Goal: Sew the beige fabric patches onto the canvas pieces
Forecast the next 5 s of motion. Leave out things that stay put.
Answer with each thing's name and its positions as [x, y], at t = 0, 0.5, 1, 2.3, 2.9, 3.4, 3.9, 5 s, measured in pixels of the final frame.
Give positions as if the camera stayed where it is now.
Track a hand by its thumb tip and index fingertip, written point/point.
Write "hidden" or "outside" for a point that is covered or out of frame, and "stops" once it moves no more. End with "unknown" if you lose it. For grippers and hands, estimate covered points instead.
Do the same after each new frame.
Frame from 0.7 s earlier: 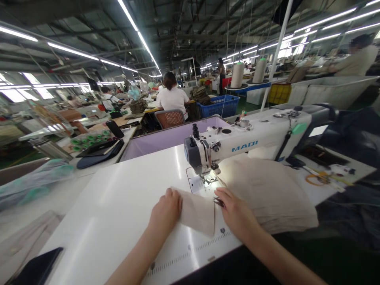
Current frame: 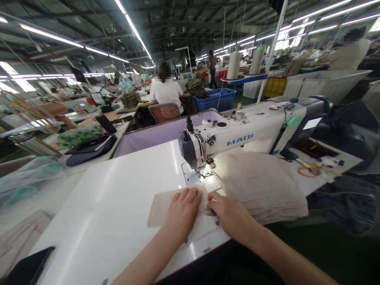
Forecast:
beige fabric patch: [176, 204] [175, 195] [174, 192] [175, 183] [174, 175] [174, 175] [174, 175] [202, 210]
metal thread snips: [210, 211] [206, 200] [205, 200] [202, 193] [201, 199] [201, 199] [201, 199] [207, 208]
left hand: [192, 201]/[200, 196] [200, 191]/[203, 180] [198, 189]/[202, 179] [198, 193]/[203, 189] [194, 184]/[199, 176] [194, 184]/[199, 176] [193, 183]/[198, 176] [200, 203]/[206, 194]
right hand: [217, 208]/[208, 211] [213, 198]/[207, 201] [212, 198]/[207, 201] [208, 190]/[204, 192] [210, 197]/[202, 195] [209, 197]/[201, 193] [209, 198]/[202, 195] [215, 206]/[208, 204]

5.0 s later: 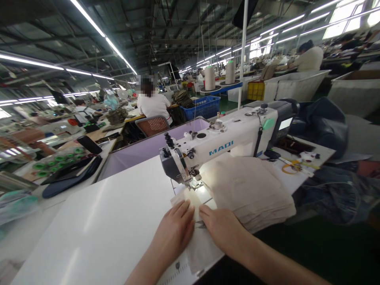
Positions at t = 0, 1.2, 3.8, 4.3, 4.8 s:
beige fabric patch: [195, 227] [185, 210] [154, 235] stops
metal thread snips: [201, 224] [226, 196] hidden hidden [228, 239]
left hand: [192, 220]/[197, 208] [199, 234]/[192, 206] unknown
right hand: [208, 220]/[202, 219] [225, 200]/[216, 192] [203, 233]/[213, 233] outside [218, 210]/[212, 230]

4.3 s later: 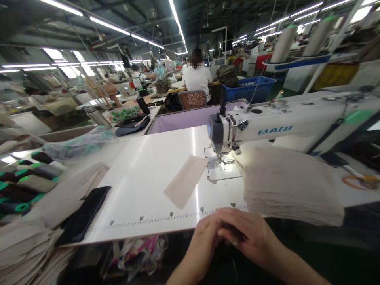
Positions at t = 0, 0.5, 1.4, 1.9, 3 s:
metal thread snips: hidden [252, 205] [307, 168] outside hidden
left hand: [223, 216]/[230, 233] [242, 194]/[242, 188] [273, 103]/[269, 106] [277, 75]/[267, 93] [262, 98]/[256, 108]
right hand: [224, 232]/[213, 218] [250, 180]/[237, 194] [305, 157]/[282, 152] outside/[348, 74] [278, 98]/[268, 101]

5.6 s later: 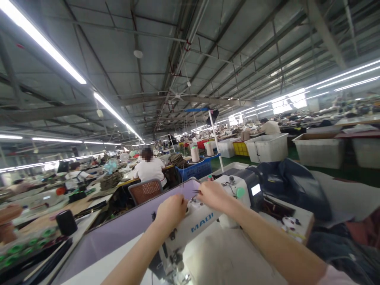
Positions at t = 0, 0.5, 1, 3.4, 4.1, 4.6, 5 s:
metal thread snips: [197, 192] [193, 183] hidden hidden hidden hidden [202, 195]
left hand: [184, 199]/[182, 207] [183, 197]/[181, 204] [183, 195]/[179, 203] [182, 200]/[189, 199] [183, 201]/[189, 202] [183, 197]/[185, 201] [184, 197]/[184, 202]
right hand: [196, 193]/[198, 193] [195, 190]/[197, 191] [193, 190]/[194, 191] [218, 156]/[220, 155] [215, 151]/[217, 151] [208, 154]/[213, 156] [199, 199]/[197, 195]

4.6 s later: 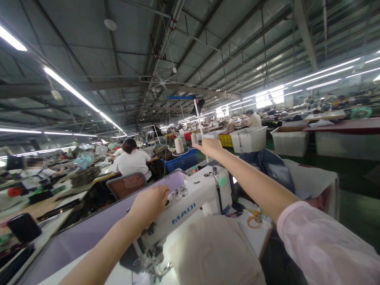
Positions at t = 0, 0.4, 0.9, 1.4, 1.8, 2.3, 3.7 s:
metal thread snips: hidden [185, 189] [191, 188] [205, 239] outside outside outside
left hand: [166, 193]/[168, 196] [166, 192]/[166, 197] [178, 210]/[179, 216] outside/[212, 277] outside outside outside
right hand: [192, 147]/[198, 148] [182, 193]/[181, 189] [185, 195]/[184, 190] outside outside outside outside

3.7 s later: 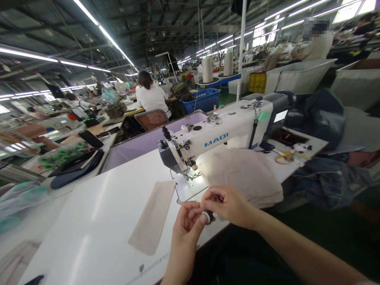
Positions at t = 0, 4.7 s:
left hand: [206, 212]/[198, 207] [175, 200]/[174, 186]

